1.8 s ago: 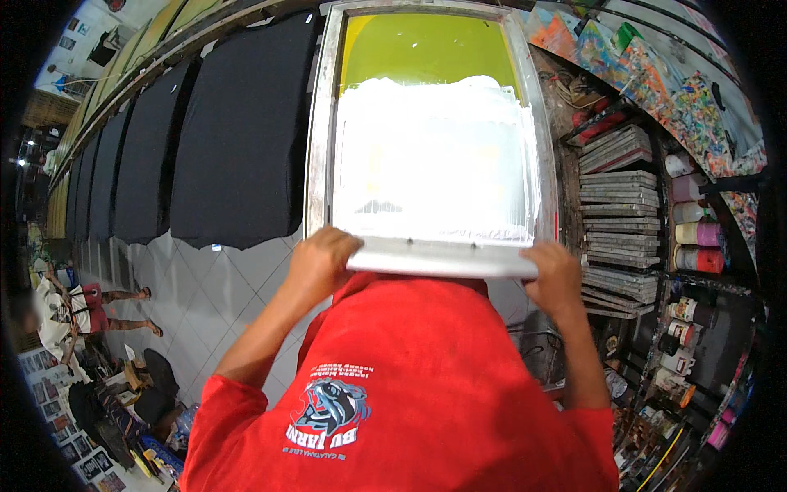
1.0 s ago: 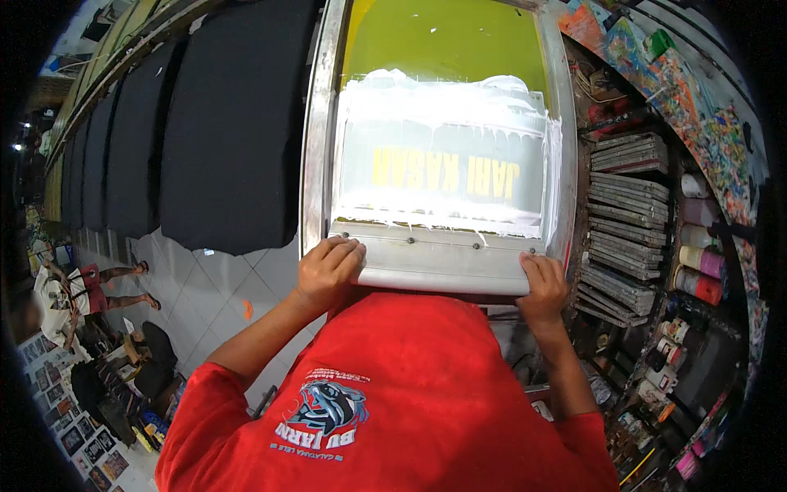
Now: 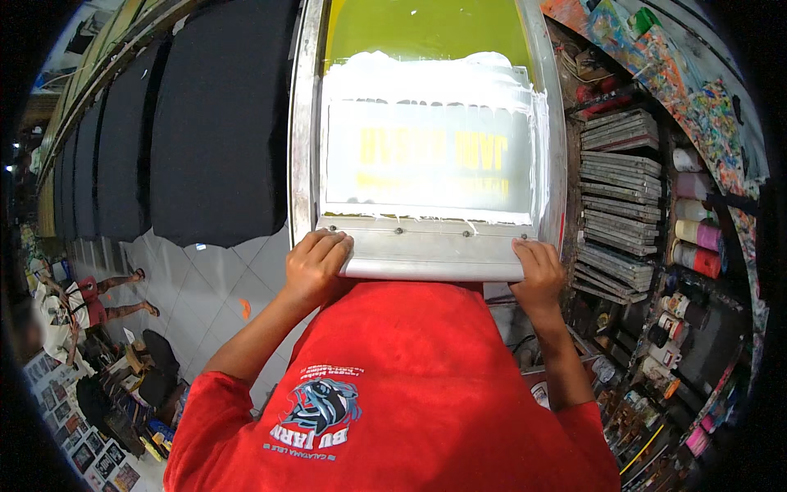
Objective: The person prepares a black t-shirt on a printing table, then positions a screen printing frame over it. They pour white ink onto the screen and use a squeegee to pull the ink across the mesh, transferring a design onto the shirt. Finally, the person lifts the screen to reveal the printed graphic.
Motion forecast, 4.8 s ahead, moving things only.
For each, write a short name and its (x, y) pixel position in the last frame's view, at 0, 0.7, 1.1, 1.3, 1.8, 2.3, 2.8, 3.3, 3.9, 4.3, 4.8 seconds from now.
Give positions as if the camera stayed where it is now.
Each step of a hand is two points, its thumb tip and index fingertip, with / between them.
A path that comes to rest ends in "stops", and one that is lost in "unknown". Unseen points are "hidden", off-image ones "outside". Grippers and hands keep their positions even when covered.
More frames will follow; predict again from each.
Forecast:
aluminium squeegee: (430, 252) (447, 59) (435, 203) (433, 244) (437, 213) (434, 233) (443, 90) (431, 252) (435, 85) (433, 259) (435, 162)
left hand: (345, 257)/(347, 240) (350, 71)/(351, 48) (342, 217)/(344, 195) (339, 244)/(342, 229) (342, 215)/(345, 200) (344, 239)/(349, 222) (344, 103)/(339, 80) (346, 260)/(348, 241) (348, 93)/(342, 66) (343, 266)/(342, 245) (342, 174)/(345, 154)
right hand: (521, 266)/(516, 241) (534, 85)/(539, 73) (530, 221)/(523, 198) (529, 257)/(523, 238) (533, 220)/(527, 203) (529, 240)/(522, 223) (530, 121)/(541, 111) (521, 265)/(517, 243) (521, 110)/(530, 94) (528, 270)/(524, 249) (529, 177)/(524, 153)

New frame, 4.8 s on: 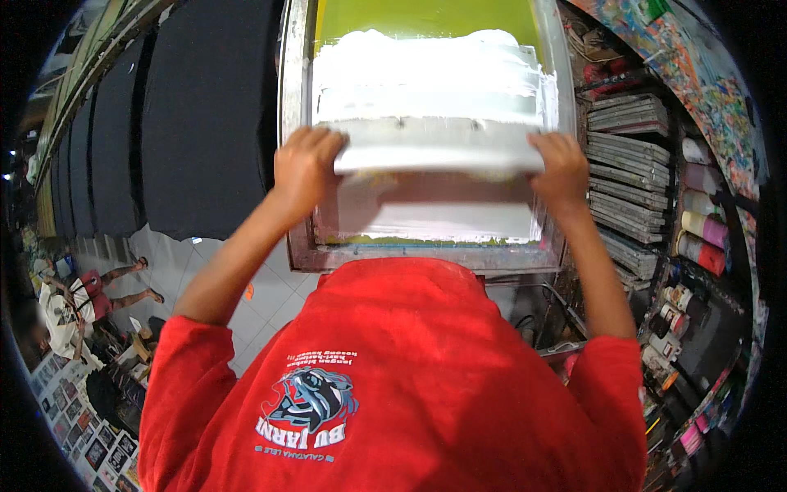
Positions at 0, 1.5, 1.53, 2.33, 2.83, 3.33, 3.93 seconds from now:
aluminium squeegee: (437, 146) (424, 251) (425, 253) (341, 233) (330, 232) (322, 232) (323, 228)
screen printing frame with green mesh: (425, 105) (421, 94) (421, 94) (335, 87) (335, 94) (321, 90) (321, 93)
left hand: (338, 161)/(341, 140) (279, 205)/(290, 209) (277, 206)/(289, 212) (203, 214)/(216, 227) (214, 202)/(223, 208) (219, 203)/(226, 205) (222, 198)/(226, 201)
right hand: (537, 162)/(532, 138) (571, 208)/(557, 213) (575, 208)/(559, 216) (462, 191)/(458, 199) (456, 199)/(454, 202) (466, 201)/(460, 202) (471, 193)/(467, 185)

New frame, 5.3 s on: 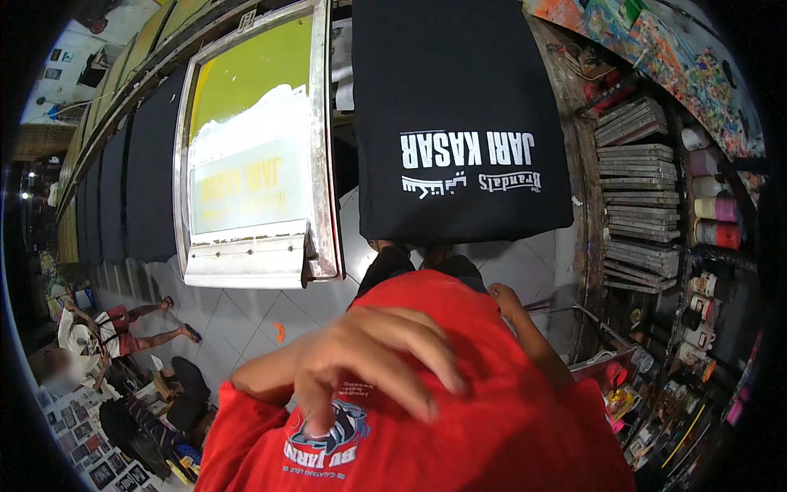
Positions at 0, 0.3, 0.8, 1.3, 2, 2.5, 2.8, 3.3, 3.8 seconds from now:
screen printing frame with green mesh: (250, 141) (250, 141) (250, 141) (250, 141) (250, 141) (250, 141) (251, 157) (275, 151) (272, 153)
left hand: (274, 420)/(430, 412) (352, 346)/(347, 325) (380, 338)/(371, 319) (376, 337)/(368, 319) (355, 327)/(348, 312) (263, 309)/(262, 305) (186, 290)/(190, 285) (194, 264)/(198, 257) (189, 268)/(194, 261)
right hand: (487, 289)/(488, 291) (496, 305)/(492, 290) (503, 312)/(490, 283) (501, 315)/(489, 287) (491, 309)/(477, 286) (382, 281)/(380, 266) (324, 235)/(328, 220) (448, 226)/(461, 220) (466, 209)/(492, 194)

